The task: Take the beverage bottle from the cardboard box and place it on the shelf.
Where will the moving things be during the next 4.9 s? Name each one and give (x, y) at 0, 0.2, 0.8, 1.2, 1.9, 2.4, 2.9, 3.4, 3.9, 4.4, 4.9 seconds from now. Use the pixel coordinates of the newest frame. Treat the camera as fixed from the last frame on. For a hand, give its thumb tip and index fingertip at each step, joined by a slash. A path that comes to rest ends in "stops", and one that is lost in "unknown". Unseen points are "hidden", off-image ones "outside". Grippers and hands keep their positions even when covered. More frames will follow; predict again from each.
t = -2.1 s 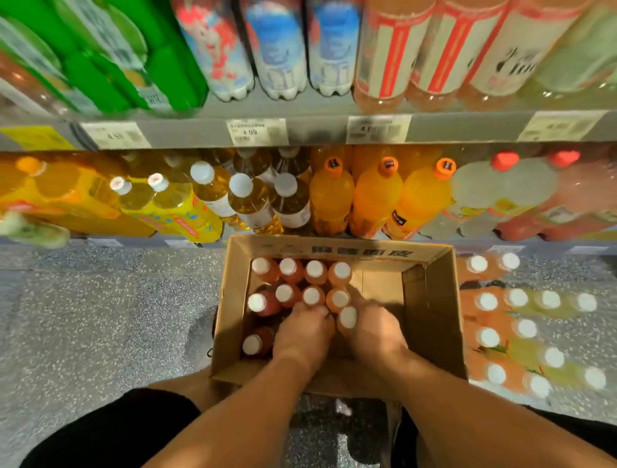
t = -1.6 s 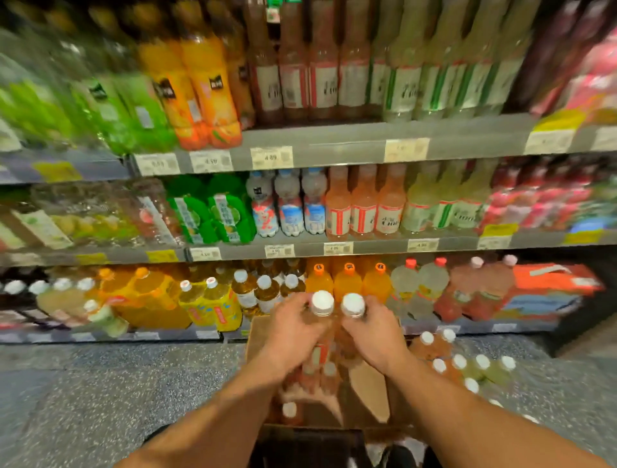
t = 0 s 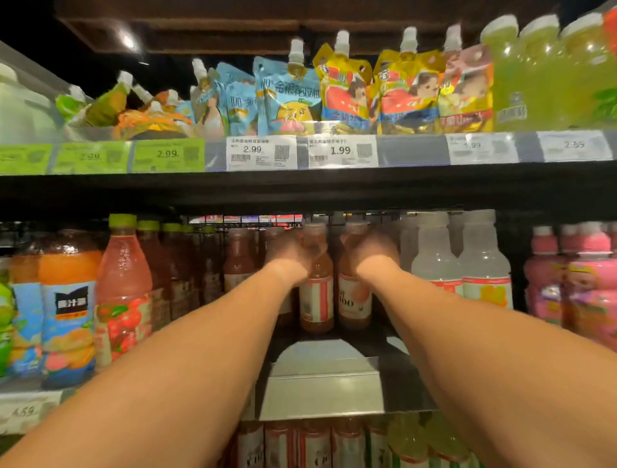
orange drink bottle with white cap: (316, 282) (314, 283) (317, 278) (313, 323) stops
orange drink bottle with white cap: (355, 280) (350, 280) (346, 277) (360, 317) stops
left hand: (318, 249)/(309, 252) (317, 277)/(313, 280) (311, 294)/(302, 285) (294, 298)/(273, 263) unknown
right hand: (351, 249)/(352, 248) (354, 275)/(353, 266) (359, 283)/(362, 255) (339, 312)/(358, 278) unknown

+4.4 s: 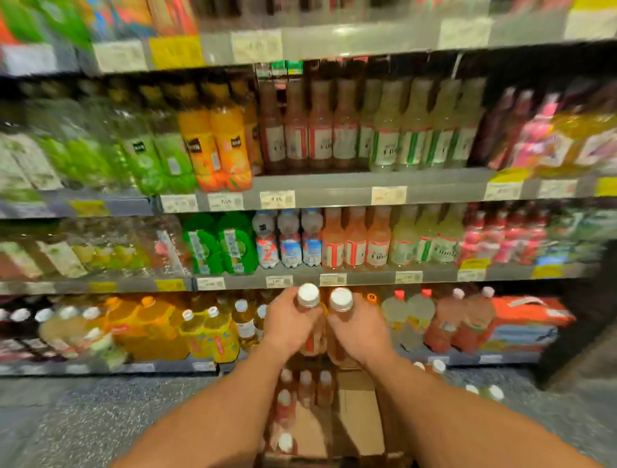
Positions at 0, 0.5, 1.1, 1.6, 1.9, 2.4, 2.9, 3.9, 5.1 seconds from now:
orange drink bottle with white cap: (310, 326) (315, 140) outside outside outside outside outside stops
orange drink bottle with white cap: (339, 330) (384, 130) outside outside outside outside outside stops
left hand: (322, 309)/(312, 297) (340, 58)/(320, 46) outside outside outside outside outside (313, 358)/(298, 335) (319, 378)/(301, 381)
right hand: (328, 309)/(341, 307) (352, 37)/(391, 52) outside outside outside outside outside (332, 383)/(354, 363) (320, 387)/(331, 375)

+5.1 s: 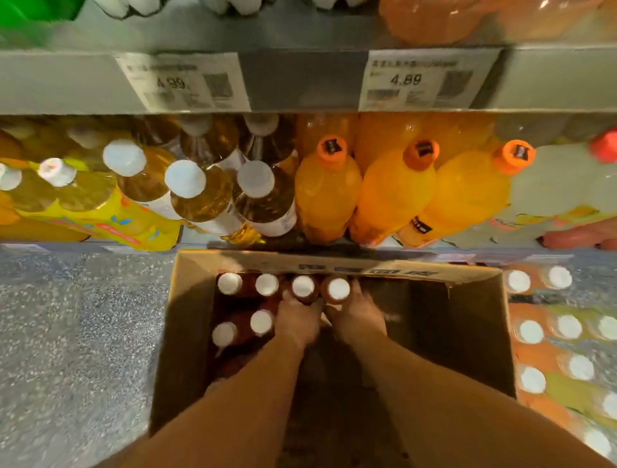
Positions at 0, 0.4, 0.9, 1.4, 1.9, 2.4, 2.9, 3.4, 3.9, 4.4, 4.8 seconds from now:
orange drink bottle with white cap: (304, 290) (307, 289) (310, 342) hidden hidden hidden hidden hidden hidden hidden hidden
orange drink bottle with white cap: (336, 292) (342, 291) (406, 373) hidden hidden hidden hidden hidden hidden hidden hidden
left hand: (326, 292)/(294, 285) (319, 292)/(305, 281) (344, 338)/(326, 314) unknown
right hand: (327, 303)/(348, 279) (331, 290)/(342, 282) (371, 368)/(378, 345) unknown

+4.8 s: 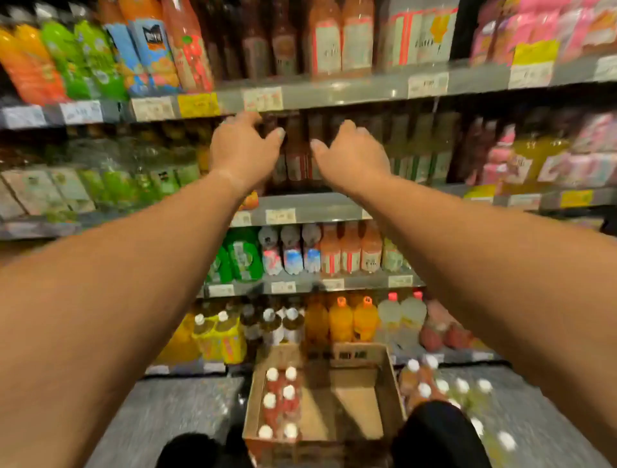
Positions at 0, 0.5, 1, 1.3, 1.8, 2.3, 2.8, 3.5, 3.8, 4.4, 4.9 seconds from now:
pink-red drink bottle with white cap: (266, 432) (266, 432) hidden hidden hidden (287, 397) (284, 328) (263, 124) outside (245, 22) (250, 34)
pink-red drink bottle with white cap: (290, 431) (290, 431) (290, 431) (290, 431) (288, 435) (296, 397) (307, 320) (318, 136) (285, 18) (280, 25) (281, 38)
left hand: (280, 125)/(261, 121) (277, 377)/(266, 371) (278, 396)/(270, 392) (276, 427)/(271, 423) (274, 438)/(275, 443) (290, 399)/(285, 397) (294, 316)/(276, 315) (286, 63)/(270, 88) outside outside (250, 18)/(248, 24)
right hand: (317, 137)/(343, 134) (304, 381)/(321, 370) (292, 396)/(303, 386) (289, 420)/(300, 402) (288, 432)/(287, 435) (294, 404)/(297, 401) (294, 311)/(309, 313) (290, 65)/(317, 83) outside outside/(279, 5) (269, 14)/(286, 12)

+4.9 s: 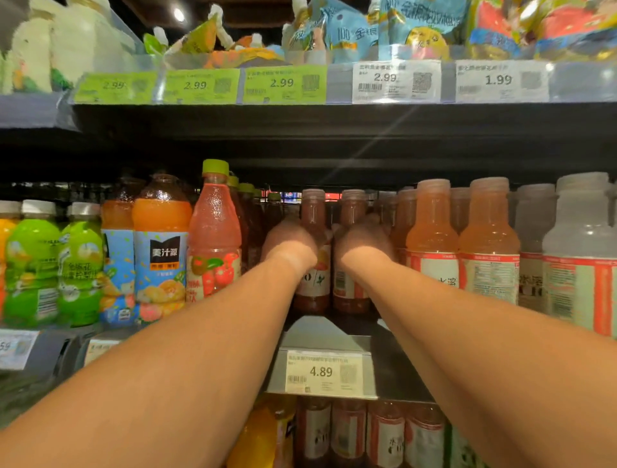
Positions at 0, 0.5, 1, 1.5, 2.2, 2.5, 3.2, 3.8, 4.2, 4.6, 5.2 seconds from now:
pink-red drink bottle with white cap: outside outside outside outside hidden hidden outside outside hidden hidden (302, 240)
pink-red drink bottle with white cap: outside outside outside outside outside outside outside outside hidden hidden (367, 244)
left hand: (313, 232)/(310, 240) (313, 233)/(291, 234) (332, 360)/(250, 279) unknown
right hand: (338, 228)/(360, 225) (330, 231)/(346, 225) (440, 324)/(488, 285) unknown

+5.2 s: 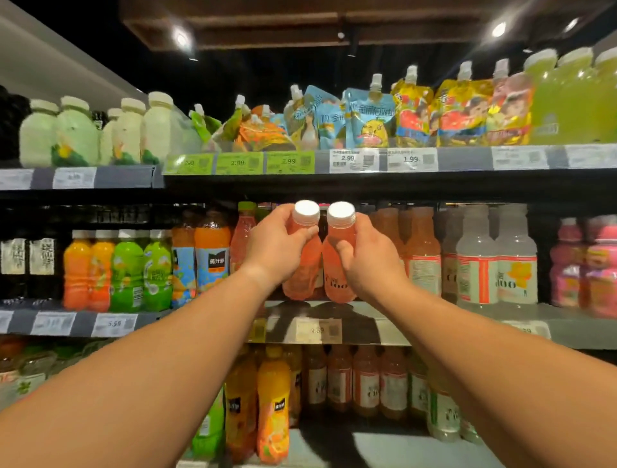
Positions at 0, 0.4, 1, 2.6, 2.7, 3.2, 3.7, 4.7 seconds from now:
left hand: (315, 226)/(305, 208) (312, 235)/(305, 240) (310, 248)/(302, 242) outside outside outside outside outside
right hand: (336, 240)/(344, 220) (340, 240)/(344, 248) (331, 235)/(342, 248) outside outside outside outside outside

